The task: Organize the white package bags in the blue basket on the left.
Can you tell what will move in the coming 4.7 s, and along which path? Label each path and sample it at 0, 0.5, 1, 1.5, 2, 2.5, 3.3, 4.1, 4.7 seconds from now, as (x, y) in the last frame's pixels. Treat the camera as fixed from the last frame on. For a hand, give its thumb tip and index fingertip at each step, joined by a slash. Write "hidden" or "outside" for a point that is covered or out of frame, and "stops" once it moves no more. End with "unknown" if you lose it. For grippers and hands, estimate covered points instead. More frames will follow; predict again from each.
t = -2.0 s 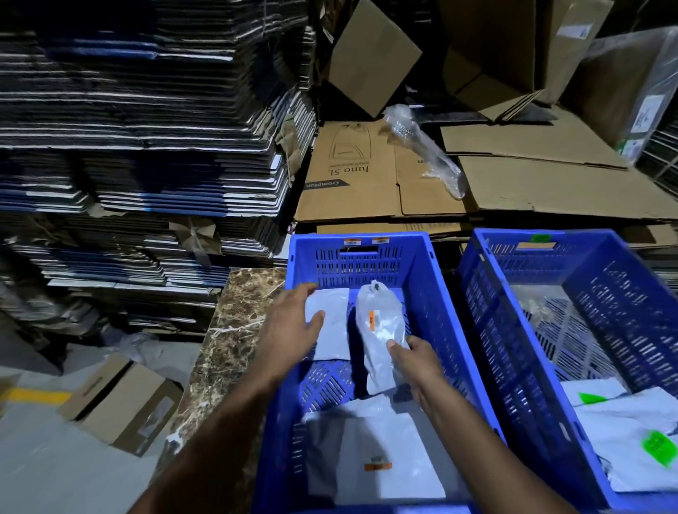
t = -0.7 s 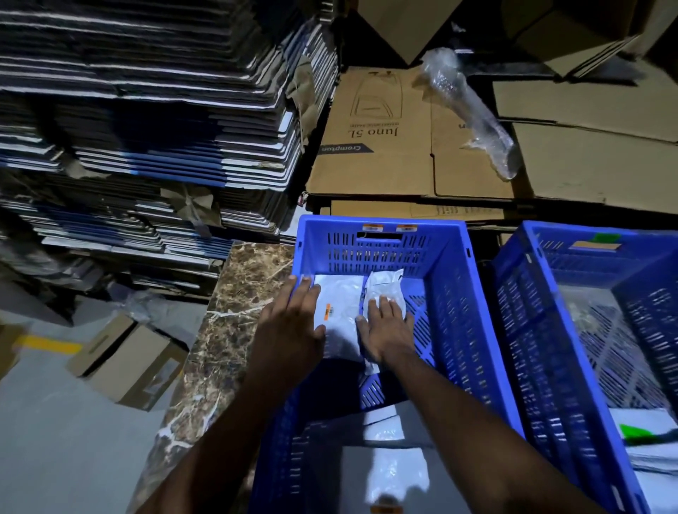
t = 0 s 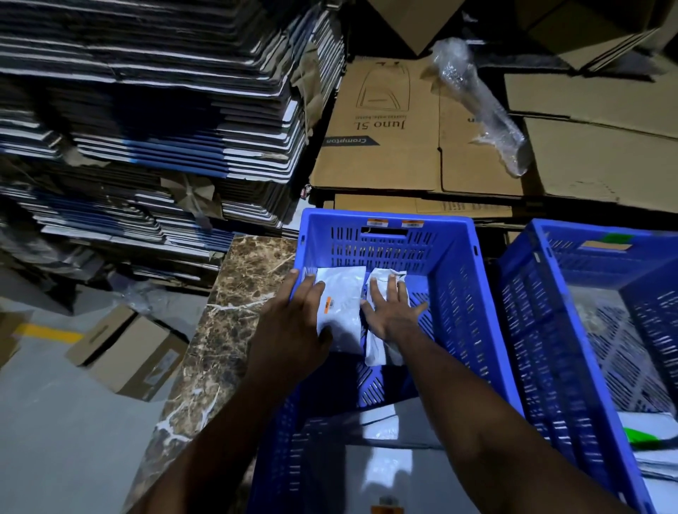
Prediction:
long white package bag: (387, 488) (387, 488) (387, 488) (387, 488) (387, 488) (393, 397) (524, 372) (388, 403) (334, 327)
white package bag with black stripe: hidden hidden hidden hidden hidden outside (369, 443) (385, 494) (385, 494)
left hand: (328, 327)/(315, 290) (324, 323)/(317, 285) (318, 329)/(318, 287) (321, 324)/(318, 306) (403, 488)/(383, 452) (385, 423)/(370, 386) (363, 401)/(378, 401) (358, 321)/(370, 319) (294, 308)/(301, 260)
right hand: (362, 299)/(374, 278) (374, 317)/(382, 294) (374, 316)/(383, 293) (418, 316)/(428, 293) (474, 414)/(453, 387) (412, 412)/(419, 393) (565, 382)/(577, 371) (417, 395)/(408, 415) (361, 306)/(369, 307)

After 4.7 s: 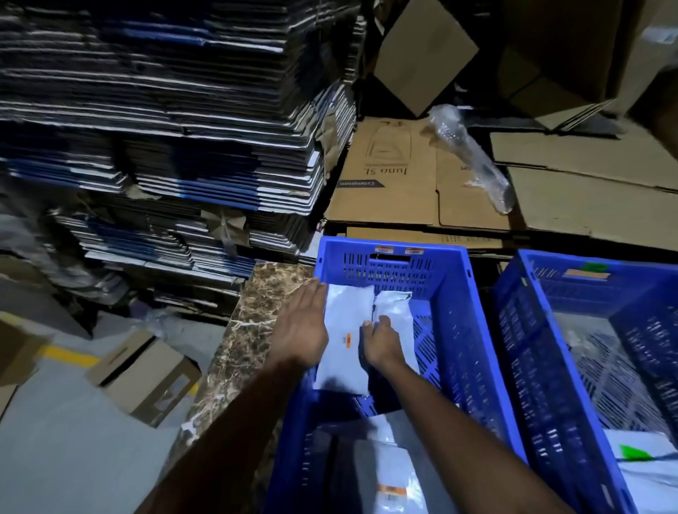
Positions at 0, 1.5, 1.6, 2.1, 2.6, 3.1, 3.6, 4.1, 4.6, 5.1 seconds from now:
white package bag with black stripe: (381, 479) (381, 479) (381, 479) (381, 479) (381, 479) (381, 479) (381, 479) (381, 479) (393, 381) (406, 378)
left hand: (312, 315)/(319, 276) (366, 324)/(365, 305) (365, 323)/(364, 305) (366, 318)/(364, 296) (360, 337)/(358, 313) (366, 350)/(357, 326) (365, 341)/(355, 314) (395, 433)/(370, 439) (375, 363)/(373, 374) (396, 322)/(394, 321)
right hand: (369, 321)/(376, 323) (382, 325)/(382, 301) (382, 326)/(382, 303) (382, 322)/(383, 303) (382, 326)/(384, 306) (386, 341)/(394, 322) (384, 343)/(394, 318) (427, 375)/(420, 351) (459, 354)/(464, 338) (409, 354)/(419, 344)

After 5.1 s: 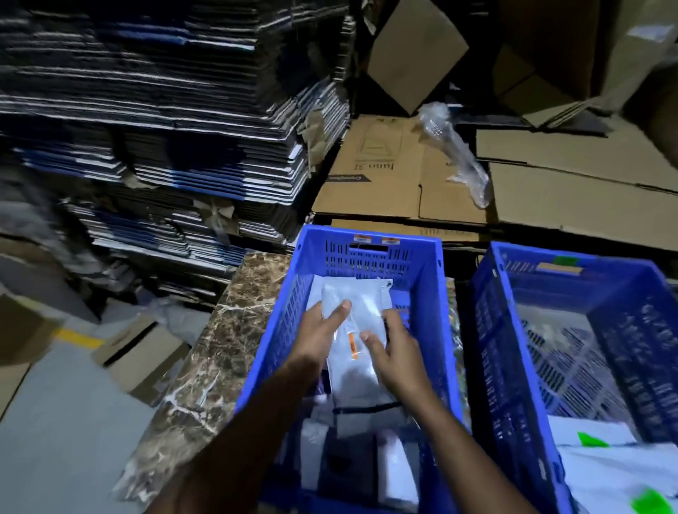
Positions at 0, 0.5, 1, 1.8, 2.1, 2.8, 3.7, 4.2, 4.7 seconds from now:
white package bag with black stripe: (358, 352) (348, 309) (326, 318) (323, 306) stops
white package bag with black stripe: (360, 466) (360, 466) (360, 466) hidden hidden hidden (348, 388) (349, 343) (350, 336)
left hand: (351, 301)/(354, 301) (334, 283)/(323, 282) (343, 308)/(339, 288) (345, 309)/(342, 290) (343, 316)/(341, 291) (344, 302)/(345, 275) (342, 362)/(334, 369) (338, 302)/(344, 311) (336, 283)/(332, 288)
right hand: (364, 331)/(376, 323) (366, 312)/(370, 322) (369, 317)/(375, 309) (360, 320)/(369, 305) (362, 321)/(371, 306) (370, 317)/(381, 297) (398, 320)/(397, 307) (365, 324)/(371, 331) (359, 323)/(370, 332)

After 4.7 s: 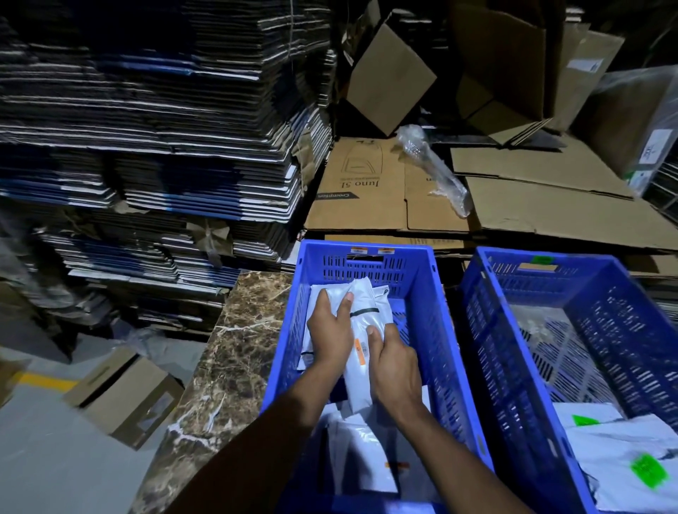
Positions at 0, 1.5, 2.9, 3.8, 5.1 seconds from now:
white package bag with black stripe: (363, 341) (373, 319) stops
white package bag with orange label: (381, 461) (381, 461) (381, 461) (381, 461) (351, 324)
left hand: (347, 291)/(342, 297) (343, 336)/(343, 320) (345, 331)/(344, 315) (383, 444)/(376, 431) (329, 316)/(314, 306)
right hand: (373, 327)/(381, 336) (365, 321)/(370, 301) (359, 322)/(361, 308) (407, 327)/(404, 309) (366, 318)/(370, 308)

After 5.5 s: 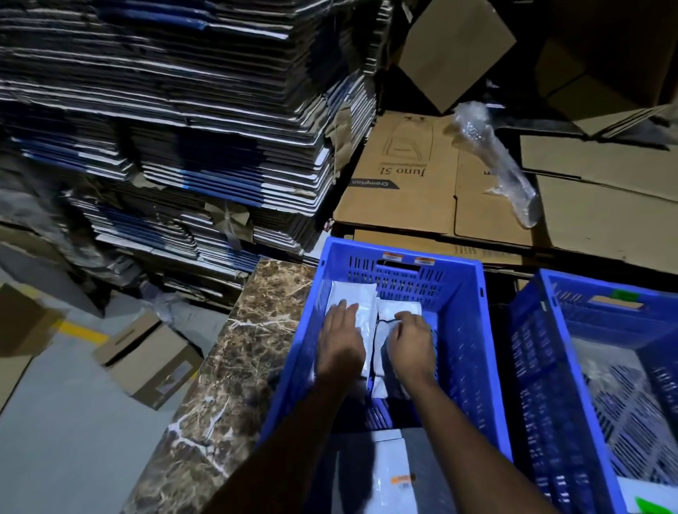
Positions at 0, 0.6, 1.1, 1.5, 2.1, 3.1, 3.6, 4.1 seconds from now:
white package bag with orange label: (381, 479) (381, 479) (381, 479) (381, 479) (379, 459) (399, 347) stops
left hand: (355, 329)/(352, 311) (364, 330)/(361, 305) (368, 319)/(361, 289) (391, 442)/(376, 437) (378, 435)/(369, 425) (360, 325)/(354, 299) (363, 340)/(361, 320) (373, 347)/(370, 333)
right hand: (401, 325)/(399, 318) (381, 336)/(388, 318) (389, 327)/(400, 306) (420, 355)/(426, 329) (451, 378)/(473, 354) (389, 338)/(393, 317) (384, 340)/(389, 320) (401, 337)/(409, 315)

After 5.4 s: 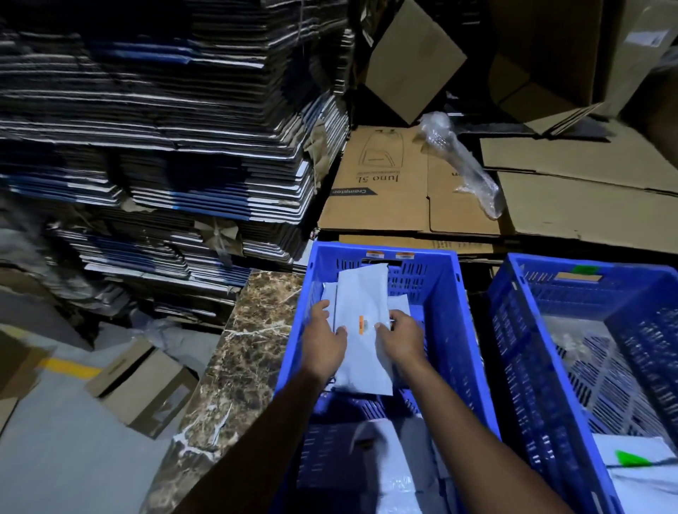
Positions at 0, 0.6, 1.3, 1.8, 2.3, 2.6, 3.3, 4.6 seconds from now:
flat white package bag with orange label: (362, 329) (341, 328) stops
glossy white package bag with orange label: (360, 456) (360, 456) (360, 456) (360, 456) (387, 376) (395, 333) (387, 338) (387, 338)
left hand: (340, 328)/(329, 305) (360, 320)/(354, 296) (362, 328)/(355, 313) (365, 459)/(357, 435) (387, 367)/(391, 353) (367, 319)/(366, 319) (355, 307)/(352, 290) (356, 304)/(356, 292)
right hand: (379, 323)/(379, 319) (374, 335)/(377, 314) (394, 327)/(396, 314) (412, 362)/(407, 363) (412, 356)/(429, 327) (411, 335)/(404, 317) (372, 328)/(374, 297) (371, 315)/(373, 295)

